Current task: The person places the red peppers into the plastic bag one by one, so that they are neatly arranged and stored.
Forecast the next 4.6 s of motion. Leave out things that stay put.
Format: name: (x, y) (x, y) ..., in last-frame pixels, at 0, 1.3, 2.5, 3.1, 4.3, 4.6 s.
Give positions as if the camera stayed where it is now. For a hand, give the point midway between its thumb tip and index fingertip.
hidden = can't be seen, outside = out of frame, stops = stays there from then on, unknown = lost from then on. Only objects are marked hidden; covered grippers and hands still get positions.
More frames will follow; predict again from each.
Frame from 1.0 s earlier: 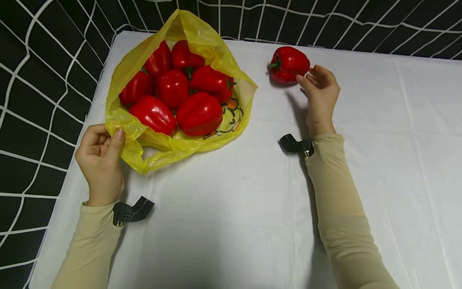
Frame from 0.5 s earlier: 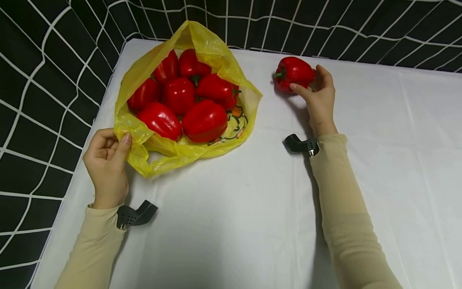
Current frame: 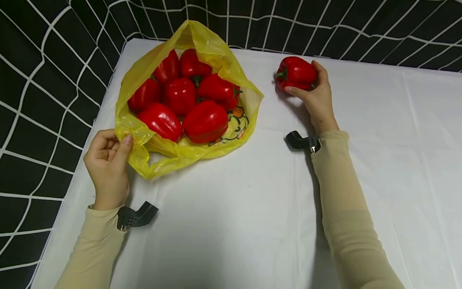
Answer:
red bell pepper: (297, 75) (294, 77) (293, 77) (294, 79) (295, 64) (287, 60)
right hand: (304, 80) (301, 84) (300, 83) (302, 83) (302, 68) (297, 65)

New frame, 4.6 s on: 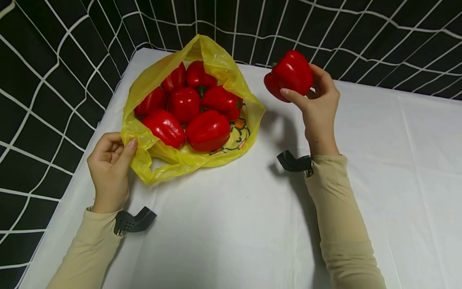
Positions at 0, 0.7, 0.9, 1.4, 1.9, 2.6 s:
red bell pepper: (290, 76) (218, 91) (195, 92) (166, 89) (157, 88) (153, 92)
right hand: (299, 81) (232, 95) (214, 95) (190, 92) (180, 89) (177, 94)

